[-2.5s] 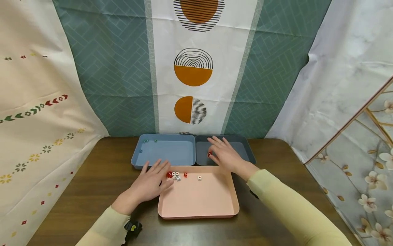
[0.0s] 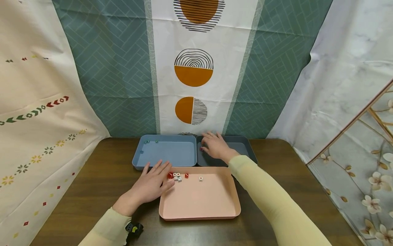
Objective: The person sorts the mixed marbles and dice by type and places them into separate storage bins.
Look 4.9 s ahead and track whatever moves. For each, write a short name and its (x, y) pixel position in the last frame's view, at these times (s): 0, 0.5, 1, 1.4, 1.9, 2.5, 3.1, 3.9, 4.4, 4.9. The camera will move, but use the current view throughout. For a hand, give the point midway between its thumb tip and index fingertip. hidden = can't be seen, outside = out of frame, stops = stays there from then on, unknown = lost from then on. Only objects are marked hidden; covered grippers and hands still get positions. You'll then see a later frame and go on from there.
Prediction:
right hand: (201, 147) (204, 151) (203, 156) (204, 164) (203, 173) (201, 179) stops

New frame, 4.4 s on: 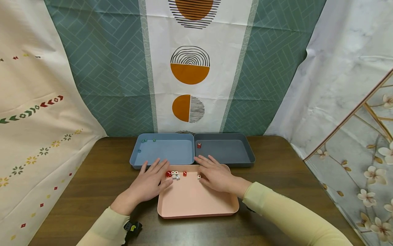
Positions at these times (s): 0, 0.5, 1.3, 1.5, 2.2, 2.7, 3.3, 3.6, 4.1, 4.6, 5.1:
white die: (199, 177) (200, 177) (203, 172) (204, 169) (208, 159) (209, 152) (209, 147) (208, 146) (208, 145) (207, 144) (205, 148)
right hand: (198, 179) (198, 179) (203, 175) (204, 171) (206, 161) (208, 154) (208, 149) (207, 148) stops

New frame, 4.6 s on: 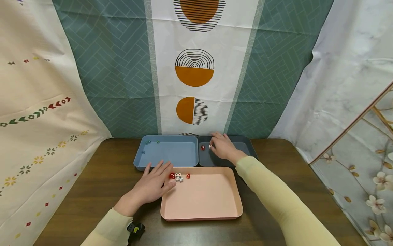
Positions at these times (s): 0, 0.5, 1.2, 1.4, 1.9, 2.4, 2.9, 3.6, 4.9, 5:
right hand: (210, 147) (209, 147) (207, 149) (205, 151) (202, 159) (194, 168) (189, 174) (187, 178) (191, 183) (191, 183)

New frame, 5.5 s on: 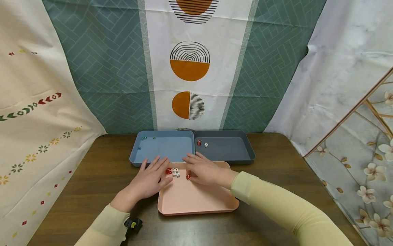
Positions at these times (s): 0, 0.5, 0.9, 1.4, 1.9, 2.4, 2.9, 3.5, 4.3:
red die: (188, 177) (188, 177) (188, 177) (188, 176) (190, 172) (193, 168) (197, 162) (204, 153) (213, 144)
right hand: (188, 179) (188, 179) (188, 179) (188, 177) (190, 174) (192, 170) (197, 165) (203, 156) (212, 147)

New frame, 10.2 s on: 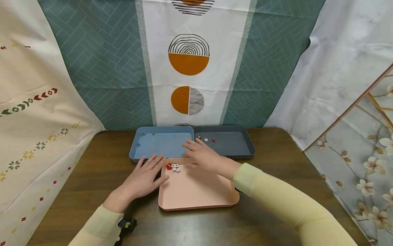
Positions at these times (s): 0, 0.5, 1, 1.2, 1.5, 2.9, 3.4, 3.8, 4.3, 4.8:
right hand: (184, 163) (178, 169) (172, 169) (171, 168) (171, 168) (172, 170) (171, 169) (170, 167) (174, 168) (183, 169)

